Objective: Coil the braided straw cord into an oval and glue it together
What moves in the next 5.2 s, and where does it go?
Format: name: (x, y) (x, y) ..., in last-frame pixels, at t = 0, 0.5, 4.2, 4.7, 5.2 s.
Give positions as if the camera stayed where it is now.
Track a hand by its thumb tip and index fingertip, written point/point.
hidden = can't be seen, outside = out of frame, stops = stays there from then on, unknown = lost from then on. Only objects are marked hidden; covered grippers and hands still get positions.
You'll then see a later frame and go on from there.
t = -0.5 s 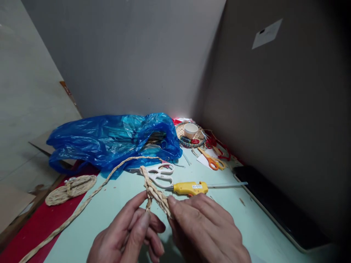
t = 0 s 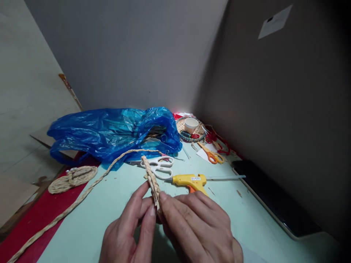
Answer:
braided straw cord with coiled end: (153, 184) (150, 182) hidden (154, 208) (154, 208)
right hand: (169, 217)/(158, 197) (165, 218)/(152, 196) (180, 173)/(176, 181) (168, 207)/(154, 194) (166, 203)/(164, 205)

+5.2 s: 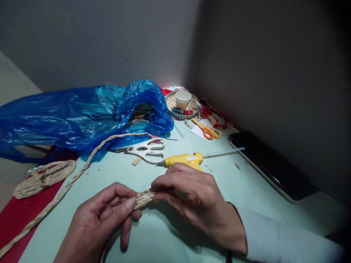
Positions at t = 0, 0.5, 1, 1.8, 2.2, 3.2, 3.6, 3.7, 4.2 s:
braided straw cord with coiled end: (144, 198) (137, 193) (135, 191) (138, 196) (132, 187) (119, 195) stops
left hand: (138, 193)/(137, 204) (124, 192)/(124, 196) (130, 184)/(129, 197) (136, 182)/(140, 189) (128, 181)/(130, 185) (88, 174)/(86, 202) (98, 183)/(107, 201) (104, 191)/(117, 202) (114, 210)/(90, 250)
right hand: (154, 194)/(152, 197) (178, 146)/(173, 148) (159, 177)/(161, 176) (150, 208)/(150, 192) (164, 166)/(163, 172) (104, 176)/(116, 192) (83, 184)/(113, 200) (101, 178)/(136, 201) (141, 233)/(142, 237)

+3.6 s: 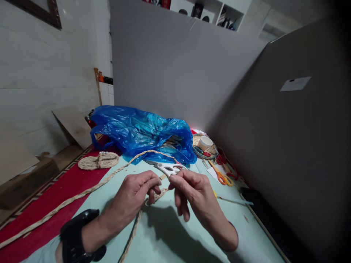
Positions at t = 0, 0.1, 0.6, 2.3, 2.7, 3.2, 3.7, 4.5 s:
left hand: (159, 178)/(159, 193) (162, 185)/(166, 196) (170, 198)/(153, 217) unknown
right hand: (168, 174)/(172, 191) (175, 174)/(183, 199) (195, 213)/(189, 222) (204, 201)/(192, 209) (192, 204)/(214, 222) unknown

